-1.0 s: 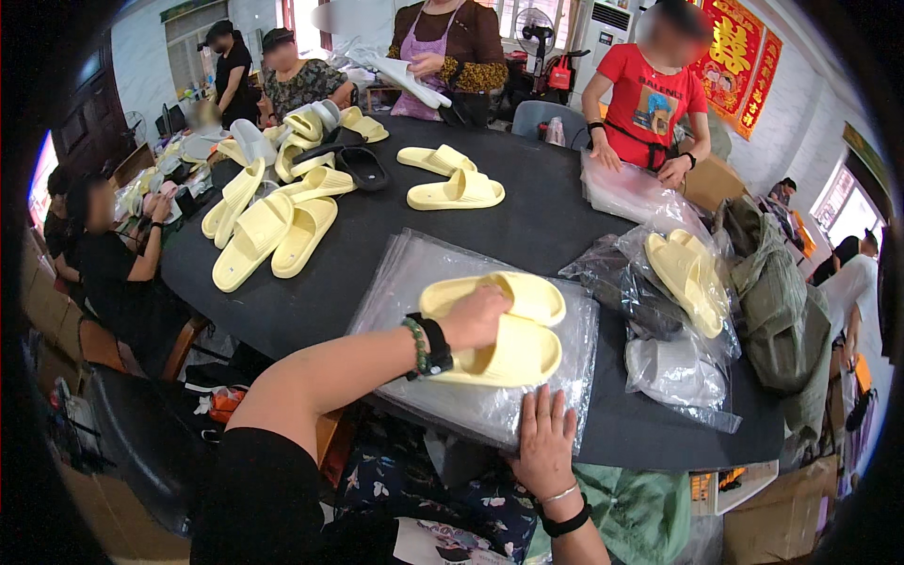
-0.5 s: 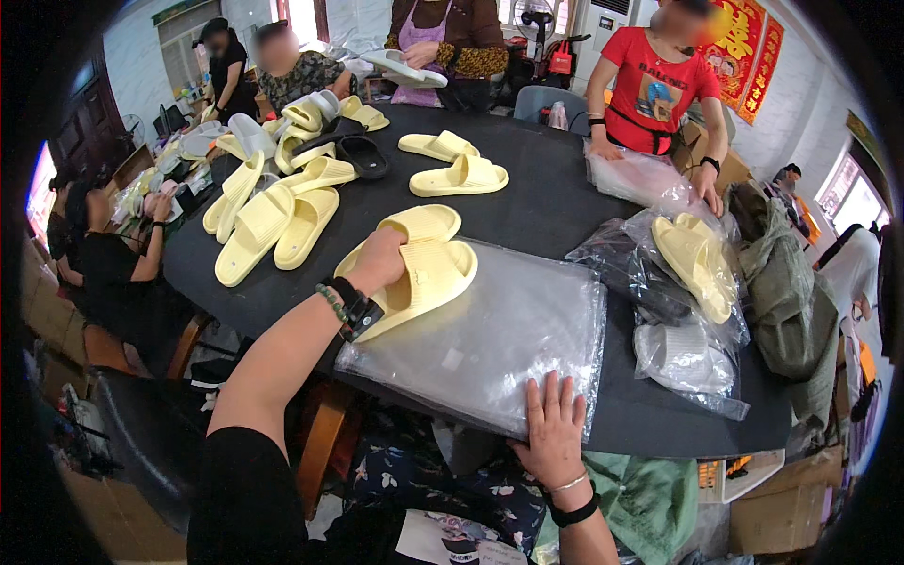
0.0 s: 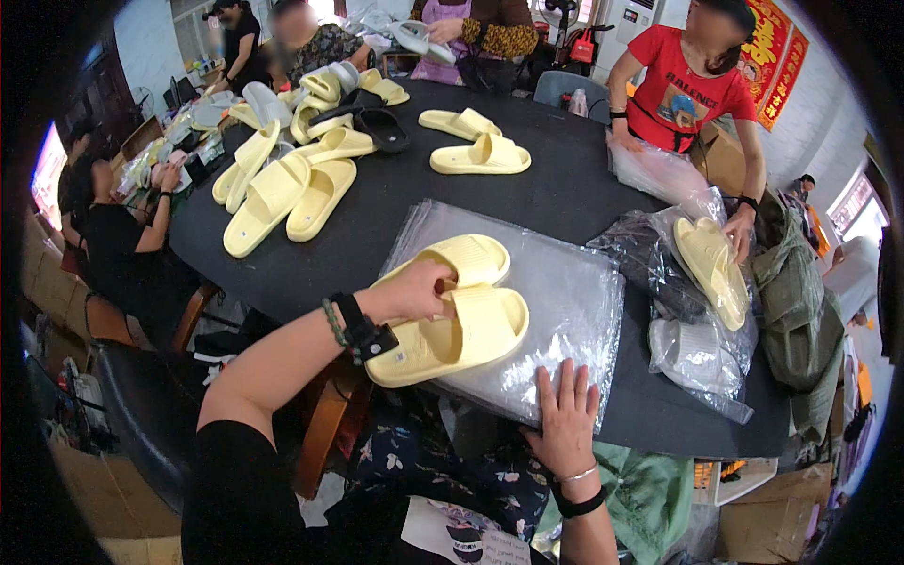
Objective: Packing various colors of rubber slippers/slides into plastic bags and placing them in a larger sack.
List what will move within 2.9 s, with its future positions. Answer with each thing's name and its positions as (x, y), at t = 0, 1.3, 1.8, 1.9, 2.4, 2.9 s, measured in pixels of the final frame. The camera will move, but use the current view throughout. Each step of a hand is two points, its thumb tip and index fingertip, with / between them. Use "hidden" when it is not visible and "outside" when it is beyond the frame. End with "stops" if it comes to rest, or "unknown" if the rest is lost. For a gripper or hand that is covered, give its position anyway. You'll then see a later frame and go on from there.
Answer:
pair of pale yellow slides: (449, 308) (413, 302) (254, 132) (249, 141) (248, 159) (248, 159)
left hand: (457, 312)/(453, 293) (422, 290)/(419, 286) (237, 123)/(235, 112) (253, 141)/(242, 128) (307, 166)/(288, 140) (489, 390)/(502, 350)

